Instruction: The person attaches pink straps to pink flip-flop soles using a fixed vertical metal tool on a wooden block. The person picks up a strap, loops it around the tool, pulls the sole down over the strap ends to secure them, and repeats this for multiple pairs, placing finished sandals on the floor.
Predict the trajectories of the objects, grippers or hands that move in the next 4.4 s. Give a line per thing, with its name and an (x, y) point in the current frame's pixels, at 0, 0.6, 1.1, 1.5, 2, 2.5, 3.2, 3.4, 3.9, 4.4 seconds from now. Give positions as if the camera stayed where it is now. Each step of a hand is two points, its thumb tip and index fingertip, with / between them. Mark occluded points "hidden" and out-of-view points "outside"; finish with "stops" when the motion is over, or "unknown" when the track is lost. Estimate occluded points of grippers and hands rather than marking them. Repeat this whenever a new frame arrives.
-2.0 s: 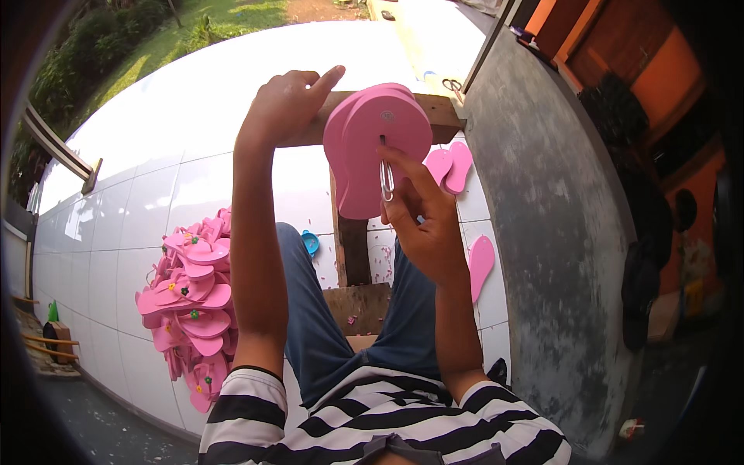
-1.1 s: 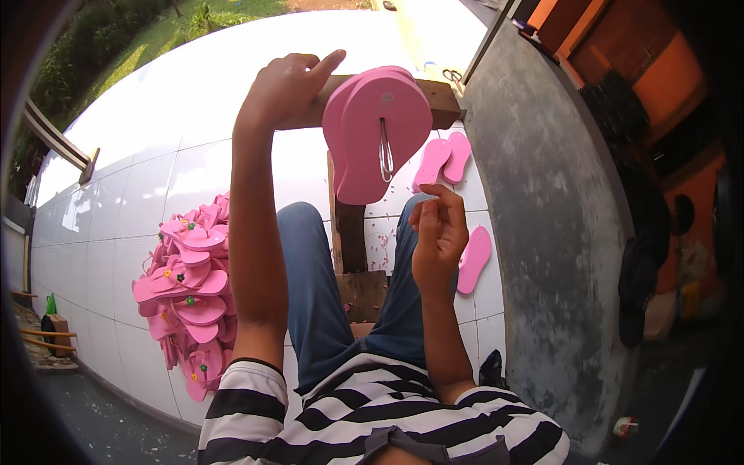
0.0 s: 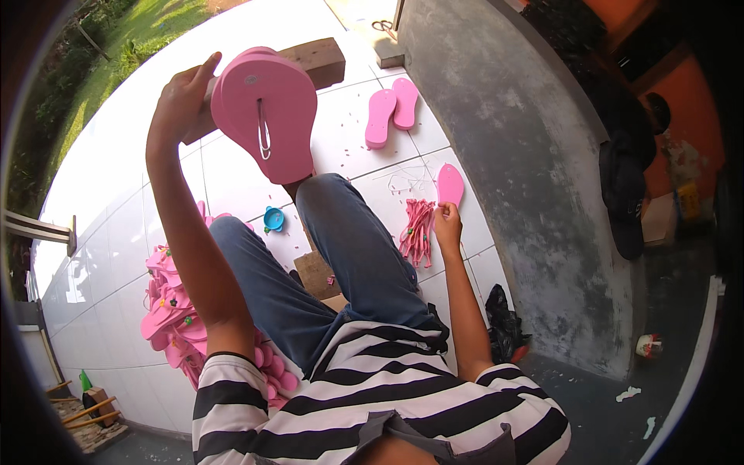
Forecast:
pink strap with green flower: hidden hidden hidden hidden hidden (431, 208) (487, 175) (481, 172) (478, 180) (447, 185)
pink strap with yellow flower: hidden hidden hidden hidden hidden hidden (451, 189) (440, 176) (434, 196) (422, 197)
bunch of pink straps: (417, 232) (417, 232) (416, 218) (411, 226) (401, 216) (398, 214) (389, 198) stops
left hand: (222, 63)/(214, 70) (216, 68)/(209, 82) (216, 61)/(215, 84) (219, 115)/(210, 73) (224, 68)/(216, 82) (216, 81)/(218, 72) (227, 71)/(218, 82) (195, 61)/(193, 63) (423, 206)/(428, 180) (422, 223)/(432, 214)
right hand: (437, 205)/(439, 205) (438, 237)/(443, 225) (440, 205)/(444, 197) (446, 205)/(461, 203) (406, 219)/(420, 212) (442, 200)/(438, 201) (521, 167)/(507, 170) (513, 165)/(499, 167) (506, 168)/(493, 170) (451, 177)/(457, 185)

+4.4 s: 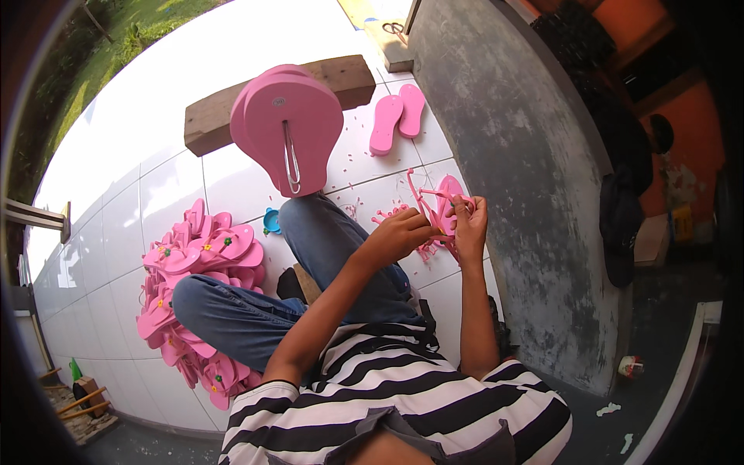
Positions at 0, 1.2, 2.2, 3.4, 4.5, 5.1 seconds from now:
pink strap with green flower: (453, 203) (419, 227) (395, 234) (375, 272) (349, 198) (345, 208)
pink strap with yellow flower: (428, 213) (409, 242) (374, 243) (338, 289) (357, 321) (347, 321)
left hand: (426, 239)/(437, 231) (413, 227)/(415, 219) (375, 253)/(375, 230) (331, 304)/(326, 300) (356, 297)/(360, 280) (263, 125)/(261, 84)
right hand: (459, 196)/(463, 203) (436, 212)/(416, 220) (423, 243)/(409, 208) (369, 270)/(378, 285) (336, 191)/(331, 178) (314, 209)/(317, 193)

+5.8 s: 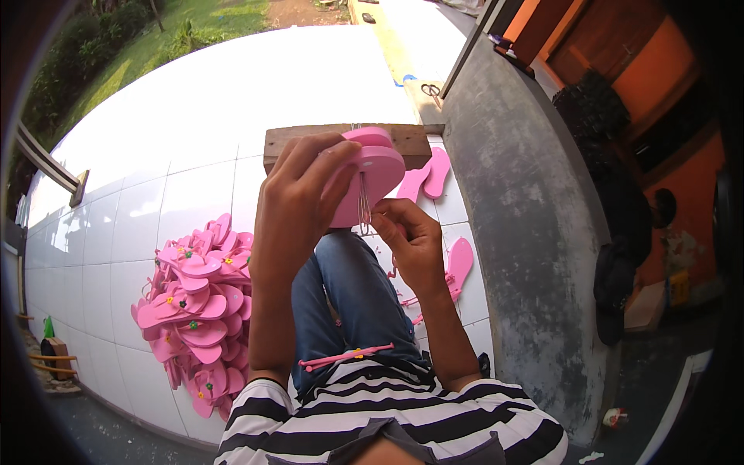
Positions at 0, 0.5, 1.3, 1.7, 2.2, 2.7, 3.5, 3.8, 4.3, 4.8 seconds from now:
pink flip-flop sole: (363, 183) (365, 197) (370, 237) (366, 236) (373, 249) (368, 299) (379, 265) (416, 262) (382, 250) (376, 166)
pink strap with green flower: (392, 244) (385, 222) (402, 302) (398, 309) (393, 318) (389, 325) (364, 314) (373, 291) hidden hidden
left hand: (350, 169)/(355, 144) (354, 191)/(353, 173) (358, 234)/(352, 212) (352, 237)/(344, 216) (366, 249)/(355, 234) (367, 280)/(357, 265) (326, 261)/(314, 247) (320, 267)/(301, 250) (351, 255)/(345, 245) (354, 173)/(339, 153)
right hand: (374, 218)/(371, 213) (386, 193)/(407, 165) (382, 227)/(379, 211) (377, 229)/(381, 215) (383, 244)/(388, 230) (404, 291)/(422, 266) (393, 280)/(354, 288) (410, 273)/(414, 253) (375, 261)/(390, 237) (373, 182)/(413, 144)

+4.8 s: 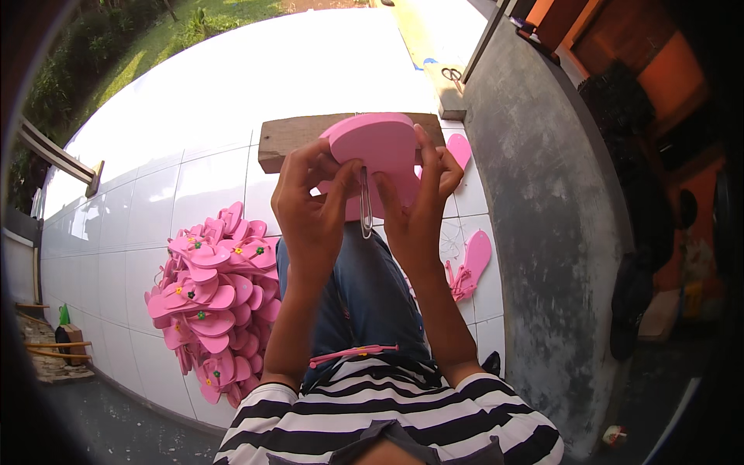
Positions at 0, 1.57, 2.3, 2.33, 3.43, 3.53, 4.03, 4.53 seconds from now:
pink flip-flop sole: (378, 163) (377, 173) (377, 173) (377, 173) (365, 181) (363, 195) (376, 196) (377, 224)
pink strap with green flower: hidden (369, 252) (383, 247) (382, 248) (388, 245) (390, 248) (371, 264) (361, 299)
left hand: (354, 170)/(338, 148) (344, 269)/(341, 260) (331, 209)/(327, 199) (324, 200)/(320, 187) (351, 164)/(341, 144) (343, 177)/(337, 156) (365, 181)/(376, 158) (365, 168)/(383, 183)
right hand: (377, 180)/(422, 137) (416, 264)/(420, 248) (382, 231)/(386, 220) (379, 231)/(384, 221) (369, 212)/(368, 200) (368, 216)/(367, 201) (388, 194)/(386, 145) (368, 185)/(362, 163)

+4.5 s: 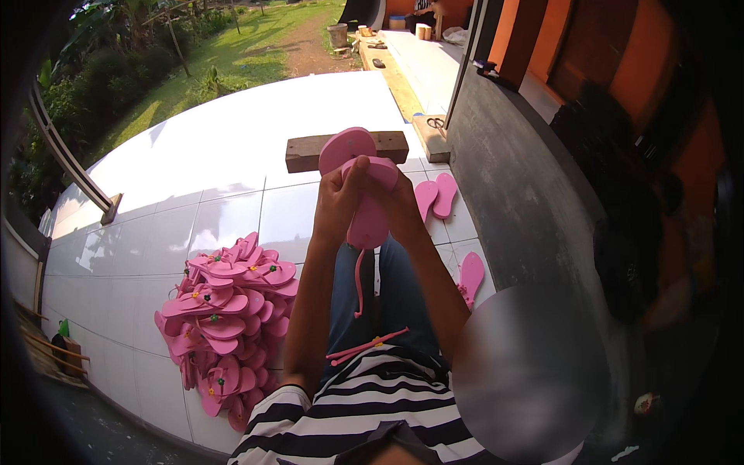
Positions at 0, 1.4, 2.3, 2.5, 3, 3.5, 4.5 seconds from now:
pink flip-flop sole: (370, 201) (365, 252) (345, 223) (343, 228) (344, 210) (343, 171) (344, 176)
pink strap with green flower: (360, 267) hidden (332, 258) (340, 251) (352, 253) (347, 241) (362, 263)
left hand: (359, 158)/(373, 175) (375, 255)/(360, 236) (364, 216)/(333, 197) (362, 223)/(330, 212) (362, 201)/(331, 183) (347, 178)/(316, 161) (372, 280)/(383, 272)
right hand: (362, 175)/(359, 165) (376, 254)/(376, 230) (366, 230)/(375, 217) (367, 230)/(376, 217) (368, 222)/(375, 211) (366, 192)/(367, 195) (375, 303)/(372, 301)

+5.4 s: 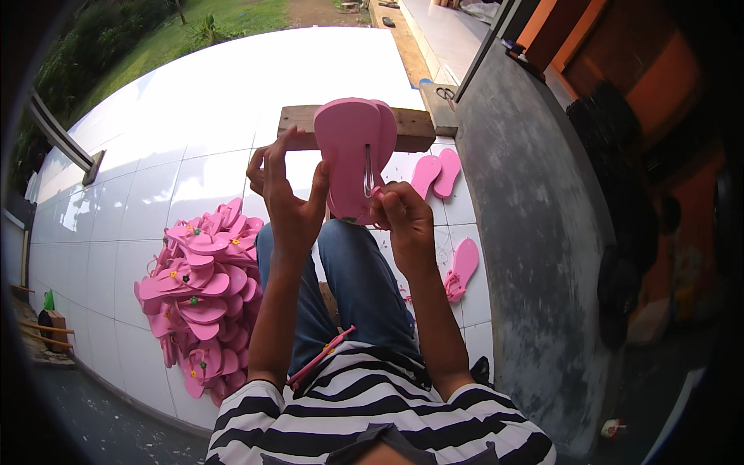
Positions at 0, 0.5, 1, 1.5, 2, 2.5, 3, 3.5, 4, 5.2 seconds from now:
pink flip-flop sole: (349, 157) (353, 163) (352, 162) (353, 179) (364, 276) (361, 286) (425, 261) (412, 240) stops
pink flip-flop sole: (387, 137) (387, 137) (387, 137) (387, 137) (387, 137) (387, 137) (387, 137) (387, 137) (387, 137) (365, 175)
pink strap with green flower: (364, 215) (365, 212) (364, 214) (375, 236) (371, 295) (366, 345) (427, 279) hidden hidden (410, 249)
pink strap with yellow flower: (325, 351) (325, 351) (325, 351) (325, 351) (325, 351) (325, 351) (325, 351) (332, 287) (395, 201) (403, 191)
left hand: (327, 166)/(305, 138) (348, 142)/(342, 125) (341, 138)/(338, 136) (351, 155)/(347, 141) (358, 261)/(340, 248) (350, 254)/(343, 240) (352, 305)/(341, 289) (333, 277)/(338, 274) (377, 244)/(368, 227) (369, 170)/(364, 155)
right hand: (388, 197)/(371, 201) (377, 201)/(366, 205) (380, 177)/(370, 188) (378, 176)/(378, 145) (398, 254)/(375, 234) (376, 287)/(384, 250) (435, 291)/(430, 285) (415, 252)/(403, 250) (385, 222)/(380, 205) (396, 189)/(407, 160)

